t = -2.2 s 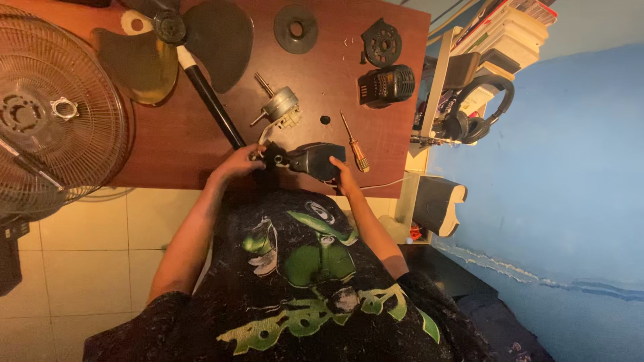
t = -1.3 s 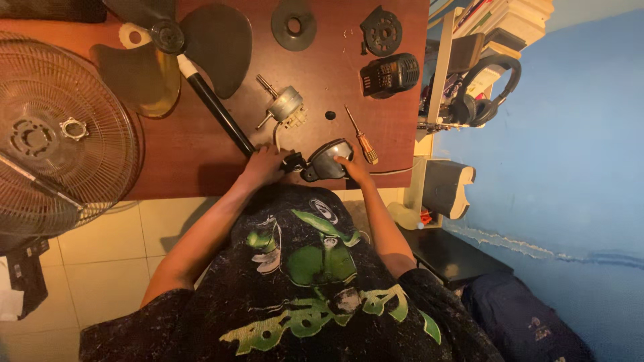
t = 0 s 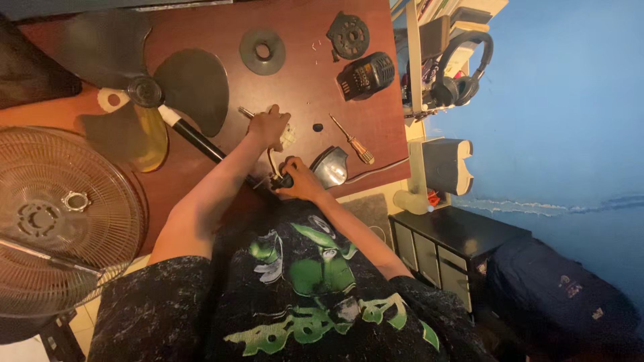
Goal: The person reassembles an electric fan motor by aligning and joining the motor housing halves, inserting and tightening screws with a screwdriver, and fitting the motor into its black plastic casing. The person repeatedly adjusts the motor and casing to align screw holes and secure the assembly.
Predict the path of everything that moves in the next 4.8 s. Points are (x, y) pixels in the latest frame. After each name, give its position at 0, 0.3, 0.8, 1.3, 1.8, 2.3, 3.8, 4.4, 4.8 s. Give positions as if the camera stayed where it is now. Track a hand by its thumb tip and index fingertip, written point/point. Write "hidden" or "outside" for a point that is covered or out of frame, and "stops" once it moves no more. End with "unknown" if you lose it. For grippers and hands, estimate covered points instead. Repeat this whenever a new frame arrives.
silver fan motor: (280, 131) (276, 126) (261, 147) (265, 151) (265, 153) (268, 154) (263, 151) stops
black pivot bracket: (283, 181) (287, 175) (293, 168) (295, 172) stops
left hand: (278, 151)/(284, 118) (277, 140)/(277, 110) (262, 150)/(251, 134) (267, 153)/(257, 136) (266, 156)/(257, 146) (274, 156)/(260, 149) (270, 151)/(252, 134) stops
right hand: (278, 192)/(284, 172) (281, 183)/(289, 167) (292, 167)/(293, 162) (293, 168)/(293, 169) (290, 167)/(294, 169) (292, 164)/(291, 170) (312, 123)/(313, 119) (303, 108)/(303, 106) (294, 122)/(291, 119)

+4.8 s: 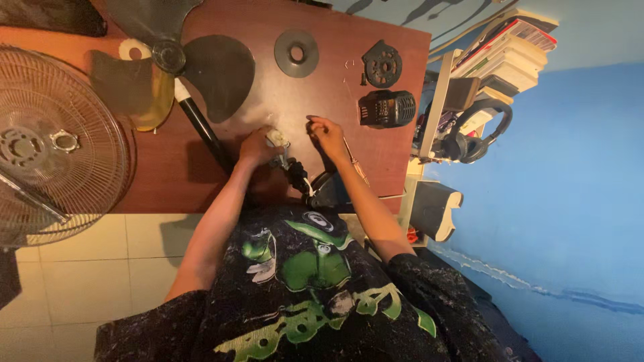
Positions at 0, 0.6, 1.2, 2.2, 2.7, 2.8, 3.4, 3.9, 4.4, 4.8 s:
right hand: (314, 126)/(312, 122) (291, 148)/(289, 143) (288, 149)/(285, 145) (286, 147)/(285, 144) (289, 152)/(288, 147) stops

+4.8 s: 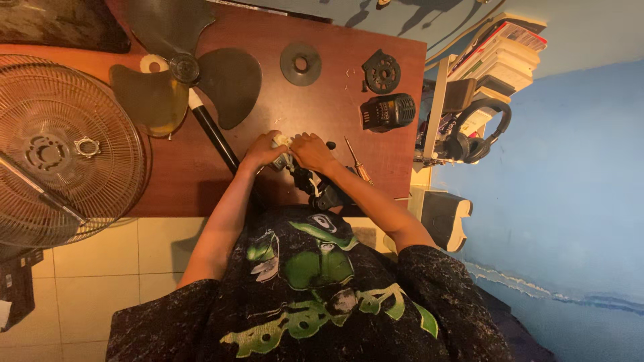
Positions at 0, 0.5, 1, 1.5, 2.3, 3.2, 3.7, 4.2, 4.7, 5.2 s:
orange-handled screwdriver: (358, 165) (358, 165) (354, 158) (358, 159) (326, 153) (325, 154) (319, 157) stops
right hand: (291, 153)/(297, 150) (292, 149)/(296, 145) (338, 145)/(346, 146) (368, 168)/(377, 160) (337, 160)/(345, 148) (336, 161)/(344, 149) (328, 163)/(336, 150) (330, 168)/(334, 152) stops

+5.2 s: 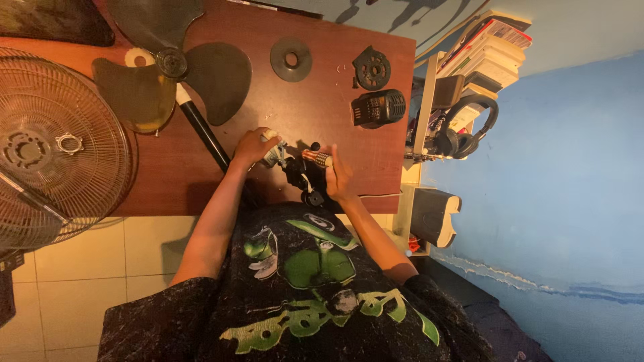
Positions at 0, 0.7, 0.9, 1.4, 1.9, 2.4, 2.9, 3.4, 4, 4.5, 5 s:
right hand: (331, 167)/(334, 147) (322, 162)/(323, 149) (322, 164)/(321, 155) (313, 164)/(322, 150) (315, 158)/(313, 158) (321, 168)/(309, 148) (312, 166)/(310, 152) (317, 171)/(311, 153) (313, 164)/(312, 155) (322, 162)/(317, 148) (319, 165)/(316, 151)

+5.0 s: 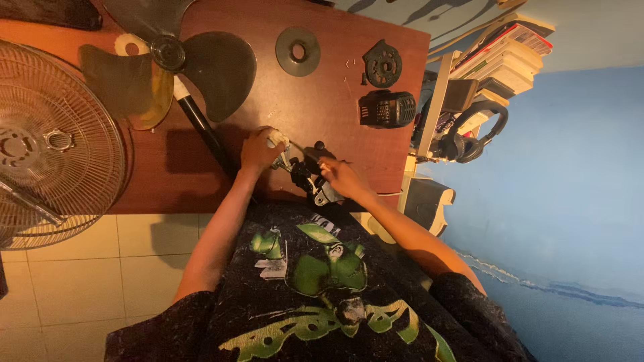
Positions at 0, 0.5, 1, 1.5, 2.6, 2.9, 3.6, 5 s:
silver fan motor: (279, 148) (279, 150) (278, 151) (273, 146) (260, 165) (262, 155) (277, 157) (282, 155)
black pivot bracket: (301, 174) (301, 174) (302, 177) (301, 175) (308, 182) (313, 176) (334, 165) (326, 185)
orange-handled screwdriver: (317, 160) (352, 150) (362, 154) stops
left hand: (283, 144)/(273, 130) (284, 146)/(274, 130) (284, 147)/(264, 127) (278, 159)/(256, 137) (260, 171)/(254, 160) (265, 166)/(250, 146) (281, 176)/(257, 143) (283, 178)/(267, 142)
right hand: (323, 171)/(321, 157) (355, 160)/(361, 153) (295, 173)/(296, 159) (289, 174)/(291, 169) (304, 188)/(307, 160) (308, 172)/(318, 167) (324, 156)/(323, 160) (319, 166)/(305, 183)

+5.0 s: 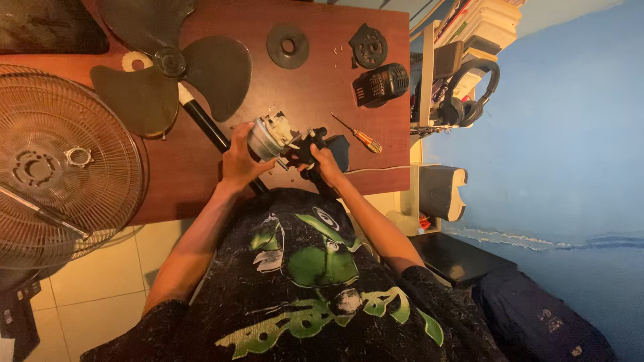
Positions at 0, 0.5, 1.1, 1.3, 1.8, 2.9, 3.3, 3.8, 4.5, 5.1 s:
silver fan motor: (270, 136) (270, 137) (265, 137) (276, 140) (280, 140) (292, 131) (280, 131) (274, 132) (273, 132) (282, 136)
black vented motor casing: (380, 84) (380, 84) (380, 84) (380, 84) (380, 84) (380, 84) (380, 84) (376, 81) (375, 92) (325, 129)
left hand: (275, 160)/(252, 124) (276, 158)/(249, 123) (272, 161)/(249, 124) (273, 165)/(259, 129) (272, 165)/(269, 123) (263, 143)/(270, 125) (274, 127)/(272, 122) (263, 126)/(269, 123) (263, 128)/(264, 125) (278, 129)/(279, 128)
right hand: (311, 145)/(300, 165) (325, 140)/(318, 139) (347, 133)/(342, 133) (301, 150)/(304, 123) (290, 151)/(288, 124) (307, 133)/(302, 120) (297, 135)/(297, 122) (401, 62)/(426, 66) (375, 76)/(399, 70) (348, 129)/(344, 105)

